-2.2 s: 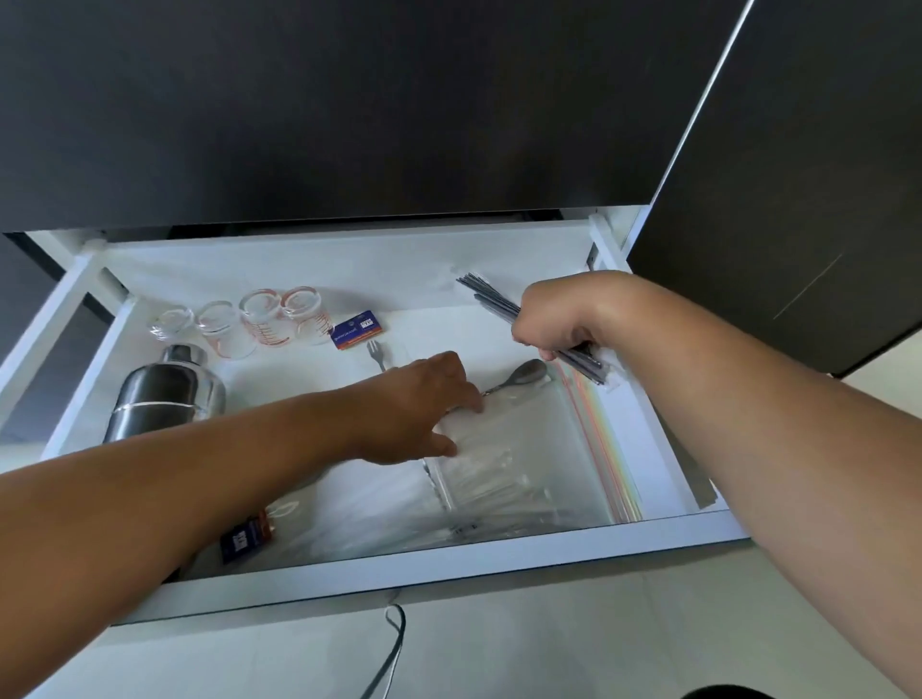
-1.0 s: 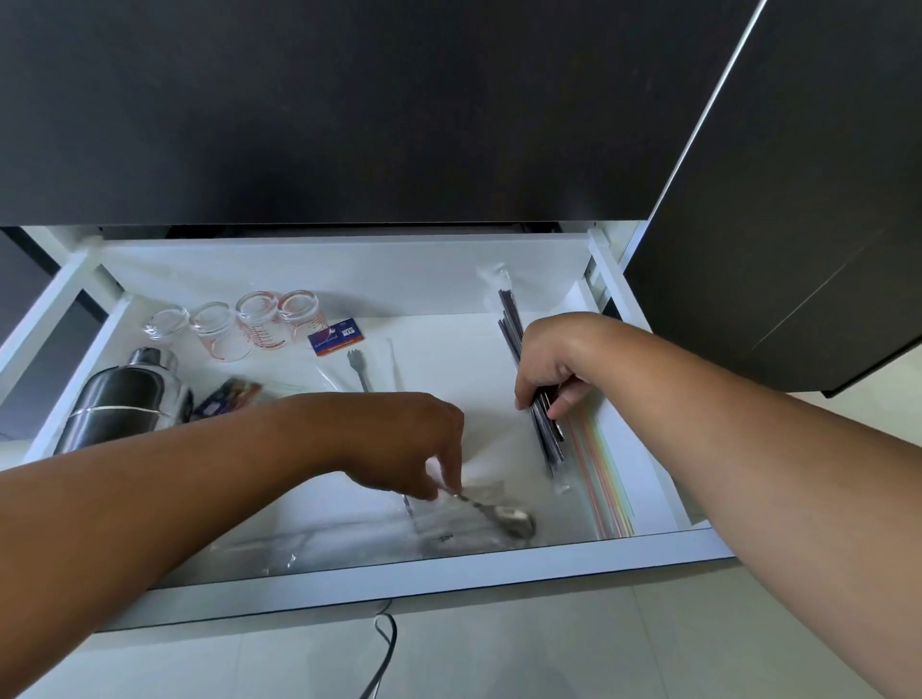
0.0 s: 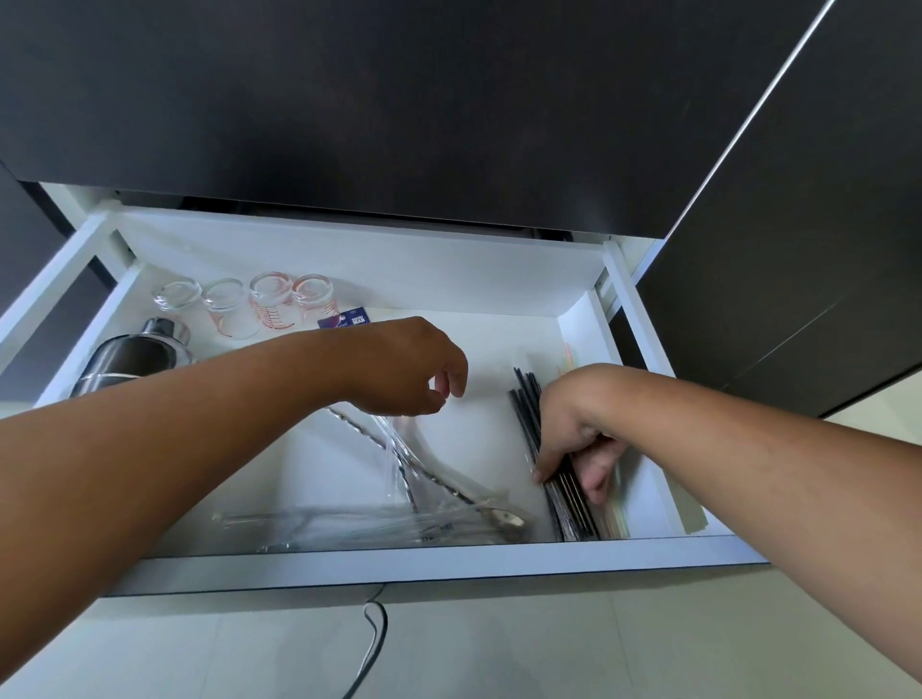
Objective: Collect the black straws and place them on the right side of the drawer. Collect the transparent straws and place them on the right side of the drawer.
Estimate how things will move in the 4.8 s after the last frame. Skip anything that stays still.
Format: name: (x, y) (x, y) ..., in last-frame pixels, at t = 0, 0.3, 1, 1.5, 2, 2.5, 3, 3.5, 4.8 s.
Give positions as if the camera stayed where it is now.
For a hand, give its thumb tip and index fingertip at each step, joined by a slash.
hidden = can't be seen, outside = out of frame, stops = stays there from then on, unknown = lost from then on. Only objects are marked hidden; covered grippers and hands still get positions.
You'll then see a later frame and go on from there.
bunch of wrapped transparent straws: (363, 527) (363, 527) (363, 527) (363, 527) (363, 527) (363, 527) (363, 527) (415, 529) (331, 266)
left hand: (444, 390)/(461, 395) (447, 398)/(461, 400) (349, 317)/(346, 322) (346, 379)/(372, 373) (365, 391)/(371, 391) (384, 379)/(392, 379) (412, 312)/(397, 317) (398, 543)/(404, 502) (346, 287)/(343, 291)
right hand: (533, 475)/(589, 471) (538, 468)/(589, 488) (450, 374)/(426, 375) (438, 384)/(433, 386) (456, 337)/(443, 327) (466, 324)/(437, 315) (428, 313)/(433, 330) (454, 319)/(449, 333) (403, 316)/(408, 334)

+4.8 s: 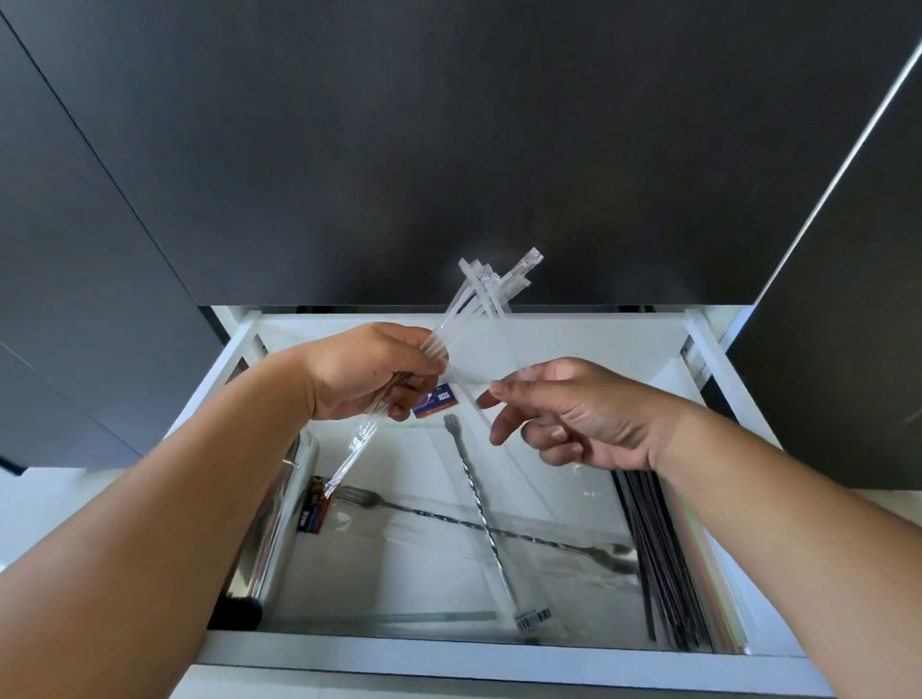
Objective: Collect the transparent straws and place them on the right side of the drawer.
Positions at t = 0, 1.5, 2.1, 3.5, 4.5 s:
bunch of wrapped transparent straws: (425, 360) (518, 374) (561, 320) (517, 428) (610, 514)
twisted bar spoon with large bowl: (483, 527) (483, 527) (483, 527) (483, 527) (502, 554)
left hand: (436, 375)/(434, 379) (512, 370)/(512, 328) (481, 459)/(504, 448) (477, 297)/(509, 297) (508, 550)/(514, 536)
right hand: (490, 402)/(493, 415) (494, 374)/(488, 389) (525, 296)/(541, 342) (473, 428)/(507, 439) (580, 496)/(602, 492)

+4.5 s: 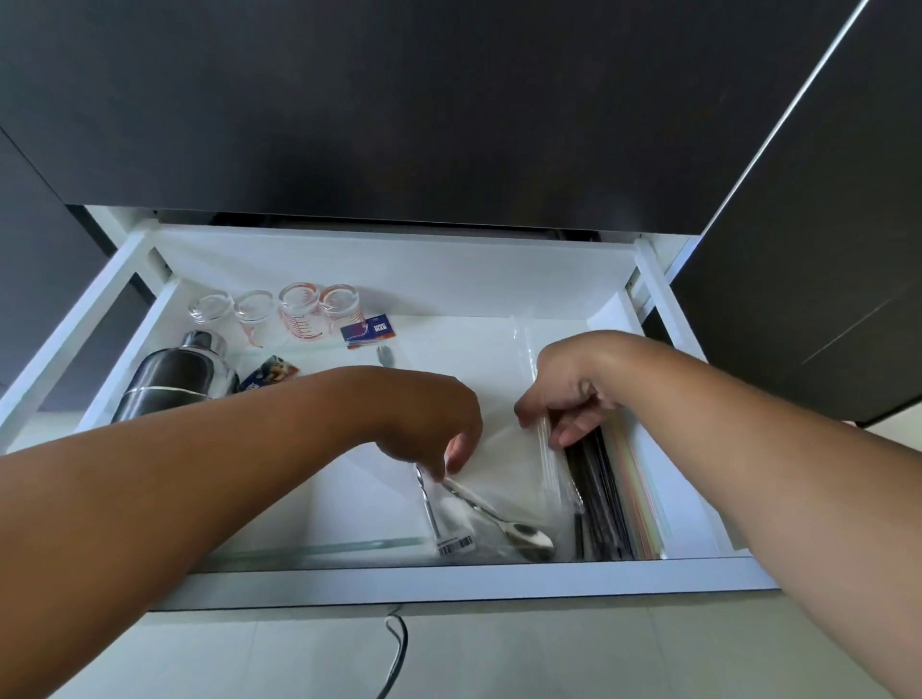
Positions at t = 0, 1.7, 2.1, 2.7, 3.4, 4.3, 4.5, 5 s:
bunch of wrapped transparent straws: (547, 440) (559, 478) stops
pair of wrapped transparent straws: hidden hidden hidden (397, 552) (411, 506) (507, 333) (520, 309) (555, 243)
twisted bar spoon with large bowl: (439, 481) (420, 474) stops
pale green straw: hidden hidden hidden hidden hidden (372, 299) (364, 346) (449, 308)
left hand: (446, 478)/(453, 464) (377, 308)/(392, 317) (374, 302)/(393, 311) (385, 302)/(394, 313) (343, 280)/(383, 298) (352, 255)/(356, 270) (368, 299)/(360, 295) (438, 364)/(420, 376)
right hand: (519, 425)/(540, 421) (341, 515)/(370, 477) (387, 517)/(396, 540) (327, 561)/(345, 569) (393, 493)/(377, 514) (473, 323)/(461, 335) (498, 304)/(489, 313) (541, 236)/(523, 238)

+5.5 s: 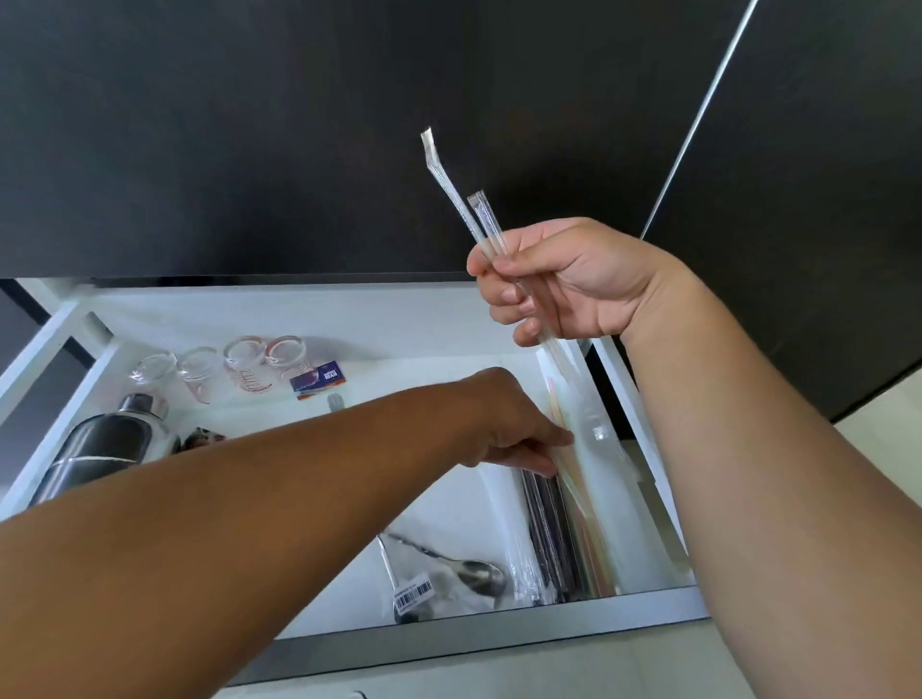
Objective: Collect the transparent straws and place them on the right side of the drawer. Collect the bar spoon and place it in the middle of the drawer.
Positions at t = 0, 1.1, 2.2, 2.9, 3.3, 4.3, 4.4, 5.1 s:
pair of wrapped transparent straws: (521, 281) (488, 375) (500, 484) hidden hidden hidden hidden hidden
twisted bar spoon with large bowl: (403, 542) (403, 542) (403, 542) (403, 542) (403, 542) (353, 440) (353, 412) (344, 377)
packaged bar spoon with blue label: (385, 551) (385, 551) (385, 551) (359, 490) (364, 475) (447, 363) (440, 335) (364, 370)
left hand: (568, 442)/(546, 446) (431, 423)/(449, 442) (352, 379)/(365, 388) (261, 361)/(255, 375) (279, 433)/(293, 420) (327, 437)/(342, 423) (314, 420)/(328, 405) (336, 360)/(297, 295)
right hand: (494, 270)/(472, 282) (483, 376)/(489, 382) (465, 428)/(488, 423) (350, 484)/(365, 476) (358, 468)/(375, 455) (430, 363)/(435, 352) (436, 356)/(442, 342) (357, 406)/(365, 398)

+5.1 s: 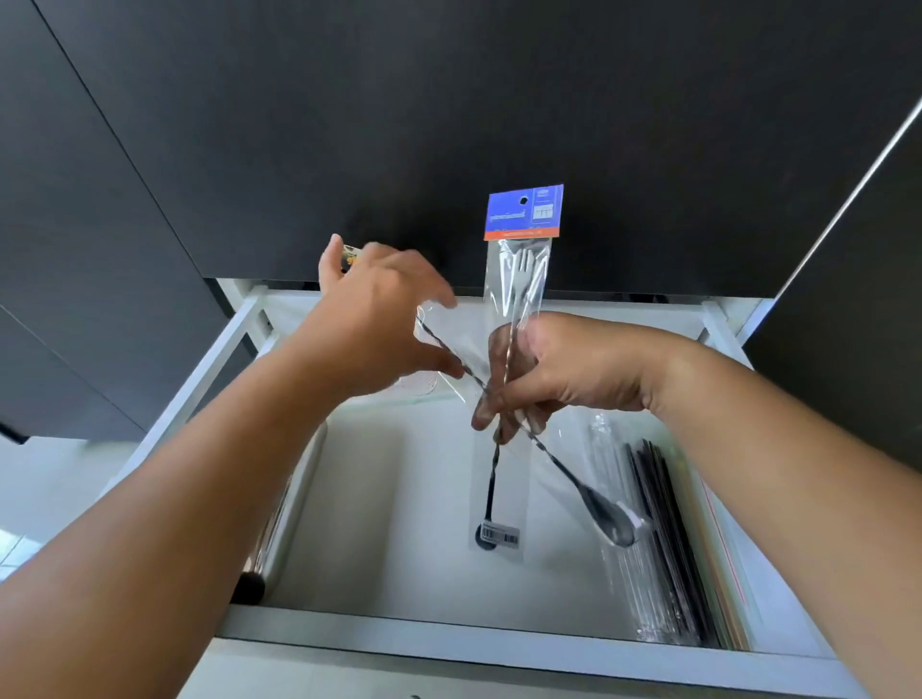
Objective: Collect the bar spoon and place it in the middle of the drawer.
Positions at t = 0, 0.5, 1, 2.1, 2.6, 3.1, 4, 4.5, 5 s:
twisted bar spoon with large bowl: (483, 386) (485, 394) (500, 474) (501, 493) (487, 485) (442, 503) (477, 496) (528, 509) (522, 515)
packaged bar spoon with blue label: (506, 382) (522, 408) (483, 452) (514, 472) (523, 456) (499, 486) (509, 498) (549, 515) (538, 516)
left hand: (474, 370)/(441, 306) (438, 299)/(351, 279) (443, 348)/(453, 328) (501, 453)/(501, 451) (482, 435)/(487, 442) (454, 464)/(451, 465) (470, 462)/(484, 456) (518, 467)/(528, 458) (552, 518)/(517, 466)
right hand: (492, 415)/(498, 408) (517, 429)/(474, 396) (471, 459)/(462, 441) (520, 466)/(510, 455) (527, 439)/(527, 439) (542, 475)/(558, 478) (557, 405)/(534, 385) (586, 437)/(562, 420) (545, 426)/(532, 408)

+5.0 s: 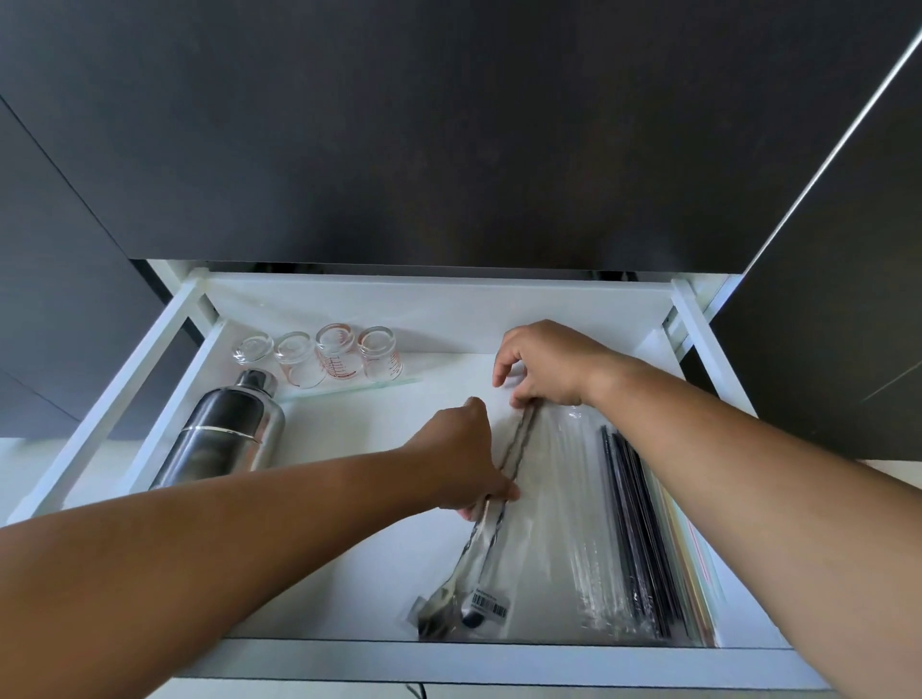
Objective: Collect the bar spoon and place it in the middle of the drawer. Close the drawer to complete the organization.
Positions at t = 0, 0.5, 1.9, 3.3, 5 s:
twisted bar spoon with large bowl: (490, 497) (505, 496) (502, 485) (516, 477) (516, 477)
packaged bar spoon with blue label: (506, 497) (514, 481) (518, 472) (529, 463) (529, 463)
pale green straw: (350, 389) (350, 389) hidden (601, 300) hidden
left hand: (519, 498)/(484, 447) (515, 483)/(490, 444) (393, 413)/(404, 360) (465, 290)/(483, 307) unknown
right hand: (513, 405)/(499, 388) (536, 428)/(530, 413) (549, 394)/(533, 411) (611, 349)/(574, 281) unknown

